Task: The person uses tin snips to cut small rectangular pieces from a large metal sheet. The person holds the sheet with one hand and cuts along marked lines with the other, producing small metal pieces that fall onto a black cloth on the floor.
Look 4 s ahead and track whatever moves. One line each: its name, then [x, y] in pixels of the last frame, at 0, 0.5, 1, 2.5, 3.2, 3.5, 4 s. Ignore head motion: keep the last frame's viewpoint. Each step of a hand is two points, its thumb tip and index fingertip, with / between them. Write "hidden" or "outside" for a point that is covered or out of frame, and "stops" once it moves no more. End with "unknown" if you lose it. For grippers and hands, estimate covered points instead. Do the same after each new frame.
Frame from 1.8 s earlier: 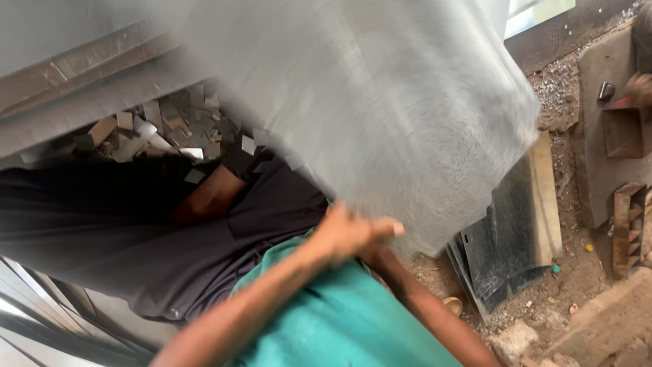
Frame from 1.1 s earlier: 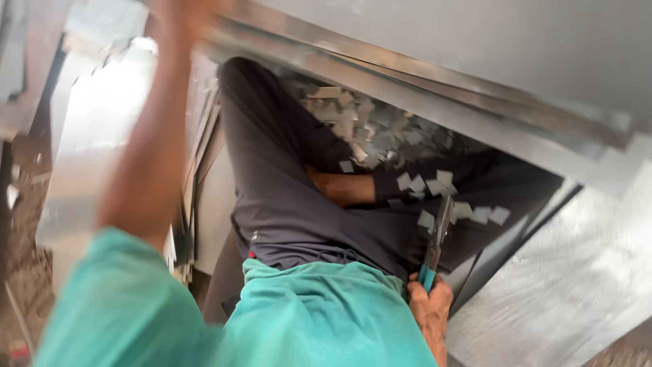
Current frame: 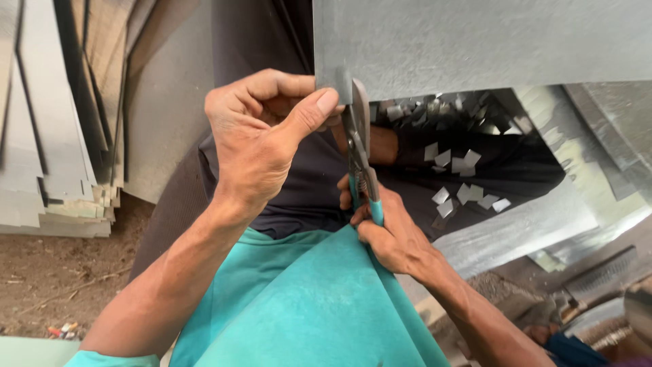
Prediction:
tin snips with teal handles: [361, 158] [346, 151] [420, 242] [418, 233] [411, 208] [408, 209] [428, 266]
large matte gray metal sheet: [479, 43] [455, 57] [437, 116] [501, 150] [531, 175] [533, 174] [457, 161]
left hand: [322, 95]/[322, 89] [308, 44]/[298, 69] [454, 183]/[441, 185] [436, 110]/[453, 100] [429, 161]/[428, 154] [451, 140]/[437, 144] [456, 194]/[430, 203]
right hand: [368, 233]/[343, 188] [363, 206]/[352, 202] [390, 287]/[386, 254] [392, 268]/[384, 261] [390, 266]/[382, 237] [392, 260]/[384, 252] [402, 295]/[399, 265]

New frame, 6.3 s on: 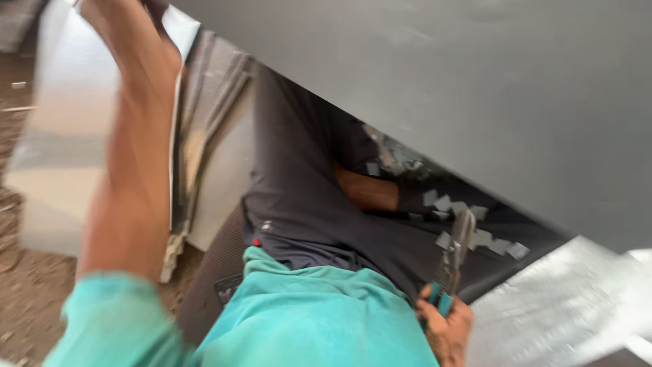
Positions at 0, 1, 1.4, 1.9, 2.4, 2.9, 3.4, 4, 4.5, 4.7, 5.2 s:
tin snips with teal handles: [453, 263] [364, 215] [366, 207] [462, 304] [439, 278] [485, 312] [447, 284] [442, 270] [440, 281] [479, 341] [490, 332]
large matte gray metal sheet: [469, 92] [434, 145] [441, 140] [409, 166] [407, 157] [418, 156] [525, 195] [527, 204] [515, 224] [477, 219] [458, 206]
left hand: outside [337, 164]/[338, 159] [367, 82]/[349, 115] [464, 236]/[463, 229] [457, 234]/[457, 226] [540, 270]/[516, 262] [414, 191]/[418, 188] [422, 213]/[424, 209] [440, 174]/[421, 194] [484, 253]/[468, 261] [535, 296]/[540, 286]
right hand: [422, 302]/[422, 294] [357, 275]/[347, 247] [359, 263]/[353, 258] [427, 345]/[421, 324] [404, 312]/[400, 298] [451, 340]/[448, 325] [431, 339]/[421, 321] [430, 332]/[418, 305] [443, 334]/[440, 332] [454, 366]/[443, 349] [445, 357]/[453, 329]

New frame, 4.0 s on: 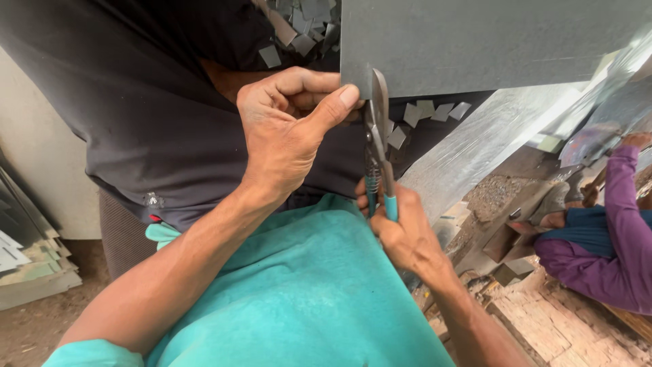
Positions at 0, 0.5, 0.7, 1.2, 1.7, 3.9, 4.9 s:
tin snips with teal handles: [379, 148] [377, 154] [421, 196] [429, 183] [424, 174] [355, 125] [328, 118]
large matte gray metal sheet: [484, 43] [459, 70] [409, 73] [388, 65] outside hidden hidden
left hand: [346, 95]/[346, 87] [356, 20]/[336, 61] [421, 114]/[405, 127] [472, 142]/[476, 128] [455, 104]/[455, 102] unknown
right hand: [381, 218]/[362, 193] [390, 206]/[386, 203] [404, 229]/[391, 214] [395, 224]/[396, 195] [429, 213]/[438, 201] [363, 171]/[356, 167] [349, 188]/[327, 169]

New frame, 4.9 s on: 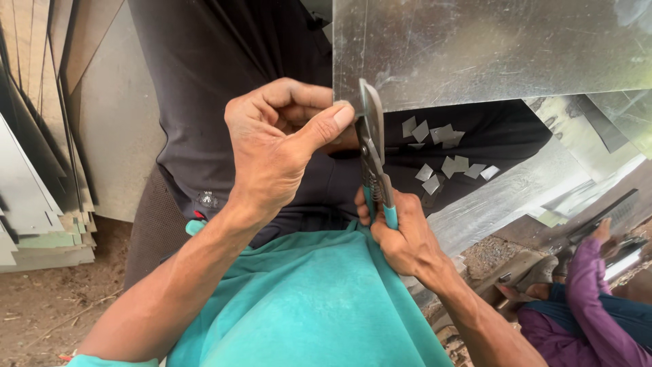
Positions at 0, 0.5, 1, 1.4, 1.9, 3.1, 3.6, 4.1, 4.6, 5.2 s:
tin snips with teal handles: [374, 158] [351, 167] [416, 190] [413, 183] [374, 193] [388, 253] [444, 296] [418, 284] [437, 247] [452, 204]
large shiny scratched metal sheet: [489, 51] [462, 73] [425, 109] [446, 111] [530, 193] hidden [541, 185] [541, 185] [541, 185] [642, 114]
left hand: [342, 108]/[338, 104] [316, 31]/[312, 92] [429, 148]/[429, 133] [429, 138]/[423, 122] [441, 130]/[432, 132] [390, 120]/[382, 119] [413, 137]/[411, 132] [410, 161]/[410, 154] [189, 34]/[225, 9] [433, 101]/[433, 90]
right hand: [380, 227]/[361, 204] [382, 220]/[372, 206] [386, 245]/[379, 216] [392, 230]/[387, 217] [374, 244]/[374, 236] [370, 255]/[366, 253] [430, 299]/[428, 307] [409, 301]/[409, 298] [421, 265]/[417, 248] [417, 249]/[410, 233]

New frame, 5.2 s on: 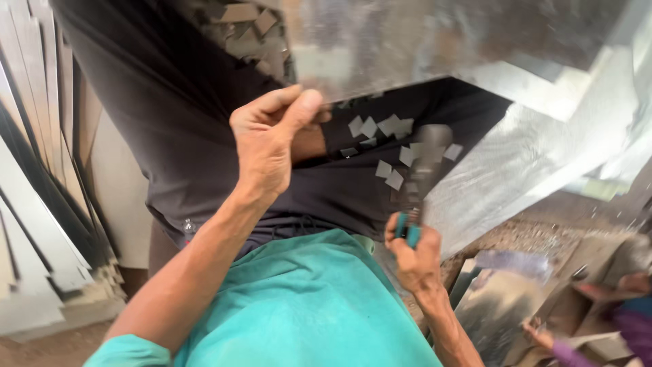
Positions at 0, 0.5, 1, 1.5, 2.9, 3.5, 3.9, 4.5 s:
tin snips with teal handles: [420, 189] [367, 167] [368, 163] [412, 217] [390, 199] [403, 159] [337, 154] [322, 149]
large shiny scratched metal sheet: [448, 43] [400, 45] [390, 55] [356, 85] [345, 46] outside outside [282, 30]
left hand: [315, 98]/[317, 90] [322, 109]/[324, 104] [318, 51]/[317, 75] [381, 136]/[376, 156] [352, 107]/[360, 105] [94, 74]/[148, 66] [216, 90]/[218, 79] [229, 107]/[233, 103]
right hand: [398, 242]/[389, 228] [371, 231]/[357, 199] [373, 214]/[365, 213] [396, 262]/[383, 240] [378, 234]/[376, 225] [390, 214]/[383, 203] [355, 226]/[334, 195] [339, 213]/[321, 192]

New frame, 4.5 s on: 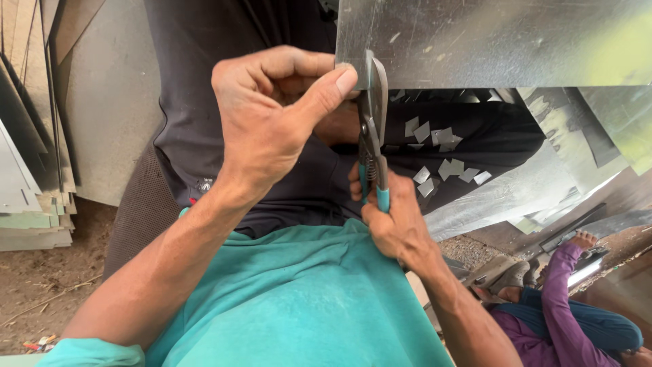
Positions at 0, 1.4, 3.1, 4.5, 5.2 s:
tin snips with teal handles: [374, 138] [409, 170] [389, 163] [407, 210] [410, 158]
large shiny scratched metal sheet: [489, 43] [407, 78] [518, 126] [504, 23] outside
left hand: [340, 77]/[340, 72] [432, 130]/[433, 109] [429, 22]/[406, 63] [500, 179]/[489, 164] outside
right hand: [371, 208]/[356, 181] [383, 224]/[377, 213] [383, 221]/[376, 211] [394, 222]/[393, 222] [382, 199]/[379, 190]

